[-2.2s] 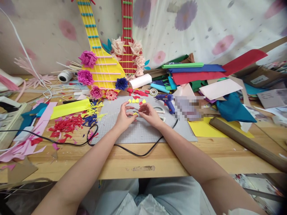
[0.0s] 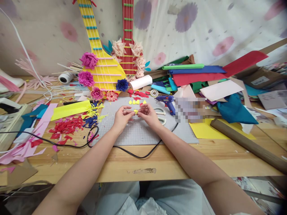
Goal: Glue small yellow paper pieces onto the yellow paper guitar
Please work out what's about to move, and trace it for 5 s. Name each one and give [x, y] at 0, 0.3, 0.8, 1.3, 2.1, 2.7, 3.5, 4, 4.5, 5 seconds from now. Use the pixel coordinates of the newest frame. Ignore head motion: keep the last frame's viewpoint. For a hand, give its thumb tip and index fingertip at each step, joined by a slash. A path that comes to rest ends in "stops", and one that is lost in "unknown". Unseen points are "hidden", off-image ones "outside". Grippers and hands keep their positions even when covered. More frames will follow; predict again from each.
small yellow paper piece: [136, 112] [137, 113] [135, 113] [131, 111] [127, 110] stops
blue hot glue gun: [168, 101] [168, 101] [168, 101] [168, 101] [173, 96] [148, 110] [147, 111] [148, 110] [148, 109] [170, 99]
left hand: [137, 112]/[131, 108] [137, 112]/[131, 108] [138, 114]/[131, 108] [132, 111]/[124, 108] [128, 110]/[119, 107] [128, 111]/[121, 107] [129, 111]/[120, 107] [129, 112]/[122, 107] [130, 112]/[123, 107] [128, 110]/[120, 106]
right hand: [137, 113]/[141, 108] [137, 114]/[141, 109] [136, 115]/[140, 110] [147, 116]/[150, 116] [163, 100]/[164, 101] [144, 114]/[145, 115] [143, 115]/[143, 114] [143, 115]/[143, 113] [144, 114]/[144, 113] [164, 101]/[165, 104]

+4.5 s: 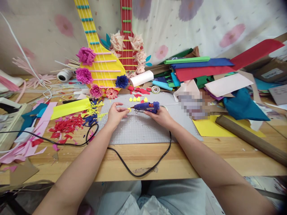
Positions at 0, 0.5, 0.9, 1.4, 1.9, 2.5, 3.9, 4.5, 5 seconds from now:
blue hot glue gun: [149, 107] [173, 95] [171, 97] stops
right hand: [144, 112]/[145, 110] [165, 98]/[166, 101] [165, 102]/[171, 101] [143, 109]/[147, 111] [134, 103]/[136, 107] [131, 109]/[135, 104] [131, 112]/[134, 105] [132, 111]/[135, 105] [132, 110]/[135, 105]

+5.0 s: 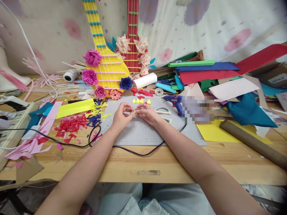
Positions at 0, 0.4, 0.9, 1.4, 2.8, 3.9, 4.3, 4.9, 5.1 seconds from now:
small yellow paper piece: [135, 112] [134, 112] [131, 110] [132, 110] [133, 111] [128, 111] [131, 111] stops
right hand: [136, 111]/[139, 106] [136, 111]/[139, 107] [138, 109]/[138, 108] [133, 111]/[135, 110] [132, 112]/[135, 111] [133, 110]/[135, 111] [131, 113]/[133, 109] [132, 113]/[135, 107] [132, 113]/[135, 107]

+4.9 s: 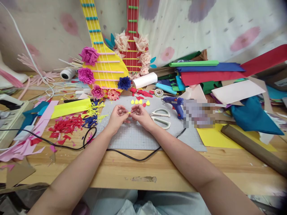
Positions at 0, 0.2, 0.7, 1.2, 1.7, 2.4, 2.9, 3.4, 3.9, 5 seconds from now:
small yellow paper piece: [129, 113] [129, 114] [127, 112] [120, 108] [113, 105] [107, 103] [104, 103] [99, 101] [98, 77] hidden
yellow paper guitar with flowers: [103, 66] [103, 66] [103, 66] [103, 66] [103, 66] [103, 66] [102, 66] [102, 66] [112, 81] [111, 90]
left hand: [131, 114]/[125, 109] [131, 114]/[125, 109] [129, 112]/[122, 108] [121, 108]/[115, 107] [115, 106]/[107, 104] [107, 102]/[101, 102] [106, 103]/[100, 103] [101, 101]/[94, 101] [99, 81]/[82, 73] [115, 103]/[117, 94]
right hand: [130, 115]/[133, 109] [130, 115]/[133, 109] [130, 115]/[132, 109] [134, 106]/[136, 110] [133, 107]/[136, 111] [137, 82]/[138, 88] [125, 64]/[123, 66] [122, 65]/[122, 67] [128, 93]/[130, 93] [132, 116]/[134, 115]

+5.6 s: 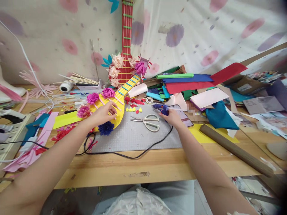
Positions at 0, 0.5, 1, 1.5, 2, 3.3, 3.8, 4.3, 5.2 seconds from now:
blue hot glue gun: [163, 109] [165, 104] [140, 107] [139, 107] [138, 106] [142, 105] [168, 107] stops
left hand: [117, 116]/[118, 109] [120, 113]/[116, 107] [117, 110]/[114, 106] [117, 110]/[114, 107] [116, 110]/[114, 106] [118, 110]/[115, 106] [117, 115]/[121, 111] [117, 115]/[121, 113] [119, 117]/[123, 115]
right hand: [159, 114]/[164, 112] [157, 107]/[157, 108] [137, 111]/[139, 118] [135, 111]/[140, 117] [134, 110]/[140, 117] [138, 109]/[141, 115] [163, 107]/[161, 112] stops

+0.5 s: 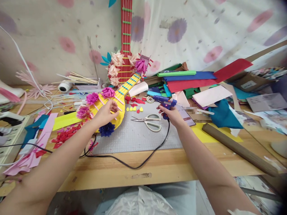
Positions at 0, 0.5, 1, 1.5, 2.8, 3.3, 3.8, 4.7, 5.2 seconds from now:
blue hot glue gun: [166, 103] [141, 107] [140, 107] [139, 106] [143, 106] [169, 107] stops
left hand: [120, 114]/[117, 107] [117, 111]/[115, 106] [117, 111]/[115, 107] [117, 110]/[114, 106] [118, 111]/[115, 106] [117, 116]/[121, 112] [118, 116]/[122, 114] [119, 117]/[124, 116] [120, 117]/[124, 114]
right hand: [159, 107]/[158, 108] [137, 112]/[140, 119] [136, 112]/[141, 118] [135, 111]/[141, 117] [139, 110]/[142, 116] [165, 107]/[163, 112] stops

